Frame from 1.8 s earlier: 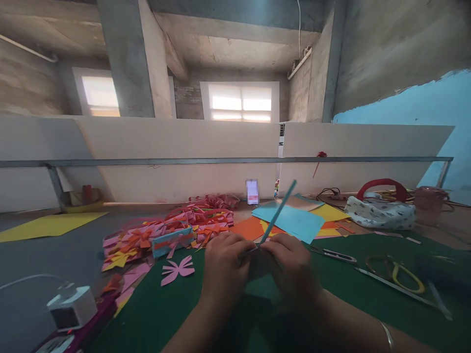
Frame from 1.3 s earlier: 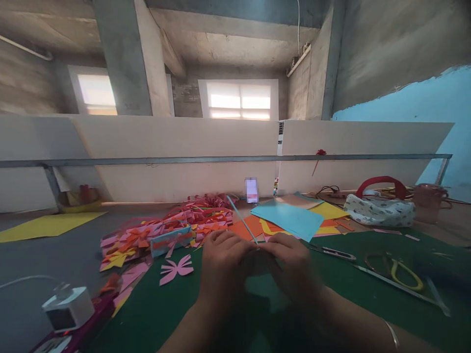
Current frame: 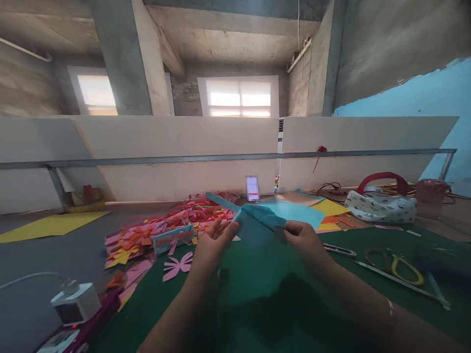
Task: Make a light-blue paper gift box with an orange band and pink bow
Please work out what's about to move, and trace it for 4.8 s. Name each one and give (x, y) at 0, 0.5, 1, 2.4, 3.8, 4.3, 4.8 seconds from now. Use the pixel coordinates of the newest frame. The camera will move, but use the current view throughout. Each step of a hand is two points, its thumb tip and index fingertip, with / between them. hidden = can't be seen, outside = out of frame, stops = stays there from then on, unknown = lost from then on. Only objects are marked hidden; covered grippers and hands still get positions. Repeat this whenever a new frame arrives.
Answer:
light-blue folded paper box: (254, 240) (247, 257) (249, 266) (254, 317) (244, 335) (243, 340) (245, 340)
pink thread snips: (337, 250) (337, 250) (337, 250) (337, 250) (302, 280) (294, 282) (292, 282)
left hand: (235, 220)/(225, 216) (244, 230)/(238, 229) (254, 239)/(248, 239) (269, 274)/(265, 275) (272, 293)/(270, 302) (275, 300)/(269, 309) (274, 300)/(272, 304)
right hand: (275, 228)/(275, 239) (263, 270)/(261, 271) (261, 257)/(255, 243) unknown

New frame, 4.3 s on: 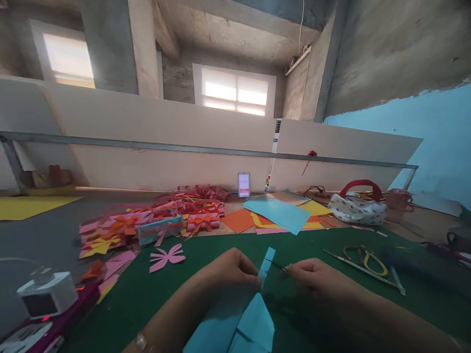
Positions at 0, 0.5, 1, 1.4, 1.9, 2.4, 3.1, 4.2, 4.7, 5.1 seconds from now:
light-blue folded paper box: (237, 324) (238, 325) (238, 324) (244, 314) (245, 304) (243, 328) (246, 335) (246, 338) stops
pink thread snips: (287, 271) (285, 271) (285, 272) (302, 251) (320, 270) stops
dark blue hot glue gun: (408, 260) (408, 260) (408, 260) (408, 260) (402, 257) (384, 234) (299, 259) (296, 262) (299, 265) (302, 266)
left hand: (268, 287)/(262, 296) (267, 287)/(264, 292) (268, 290)/(264, 293) (266, 291)/(256, 297) (266, 287)/(249, 291) (265, 302)/(259, 308) (264, 316)/(265, 307) stops
right hand: (285, 266)/(289, 289) (282, 266)/(281, 287) (281, 268)/(281, 289) (296, 258)/(293, 258) (424, 269)/(401, 254) (367, 249)/(356, 242) (306, 274)/(298, 271) (300, 277)/(296, 272) (304, 279)/(299, 274) (308, 280)/(301, 275)

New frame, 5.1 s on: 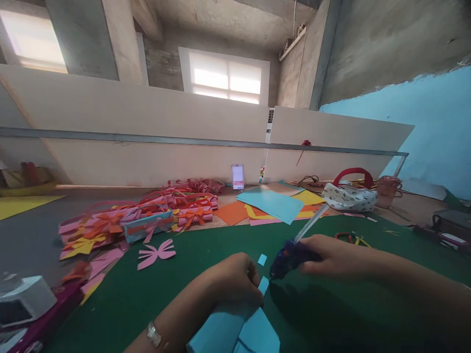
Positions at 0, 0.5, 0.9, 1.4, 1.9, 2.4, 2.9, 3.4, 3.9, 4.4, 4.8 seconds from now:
light-blue folded paper box: (237, 330) (239, 329) (251, 295) (249, 283) (247, 288) (244, 291) (241, 292) (241, 293) (243, 293) (243, 286) (246, 290)
dark blue hot glue gun: (291, 257) (333, 225) (354, 230) (386, 238) stops
left hand: (257, 306)/(257, 297) (258, 300)/(257, 292) (260, 250)/(254, 241) (251, 241)/(248, 244) (254, 260)/(248, 248) (252, 264)/(243, 249) (251, 264)/(247, 251) (247, 261)/(247, 249) (250, 259)/(247, 247) (253, 254)/(244, 242) (257, 259)/(248, 242)
right hand: (299, 270)/(292, 265) (336, 235)/(329, 234) (341, 226)/(329, 219) (249, 253)/(253, 247) (253, 245)/(254, 239) (257, 247)/(255, 238) (257, 250)/(251, 255) (254, 253)/(249, 258) (254, 254)/(252, 258) (256, 242)/(250, 236) (250, 256)/(249, 245)

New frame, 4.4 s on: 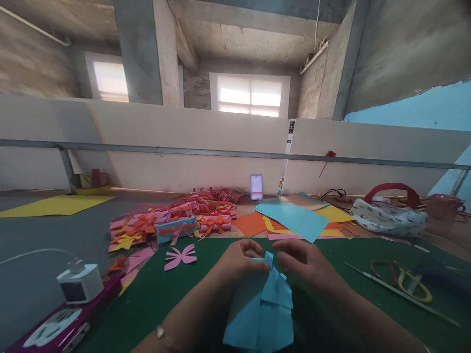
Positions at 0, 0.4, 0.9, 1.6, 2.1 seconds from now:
light-blue folded paper box: (261, 306) (265, 310) (269, 316) (265, 277) (268, 262)
left hand: (272, 271)/(263, 256) (276, 277)/(267, 256) (276, 280)/(268, 256) (260, 245)/(251, 238) (256, 228)/(258, 239)
right hand: (276, 258)/(269, 251) (269, 273)/(268, 261) (269, 275)/(268, 260) (279, 240)/(272, 235) (280, 252)/(277, 252)

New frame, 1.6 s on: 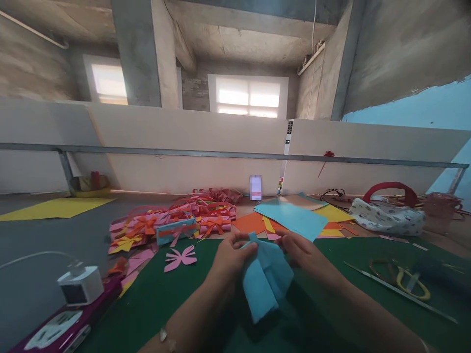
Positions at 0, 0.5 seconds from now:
light-blue folded paper box: (265, 277) (267, 262)
left hand: (259, 245)/(251, 238) (255, 228)/(257, 239)
right hand: (278, 239)/(272, 235) (280, 251)/(276, 252)

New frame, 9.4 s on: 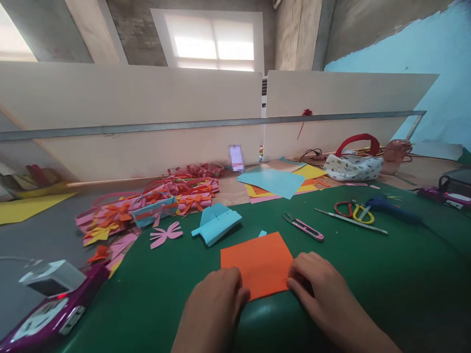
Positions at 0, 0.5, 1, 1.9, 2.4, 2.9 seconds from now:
right hand: (295, 278)/(292, 286) (300, 277)/(287, 284) (295, 299)/(282, 289) (297, 299)/(284, 297) (300, 286)/(297, 295) (294, 283)/(297, 298)

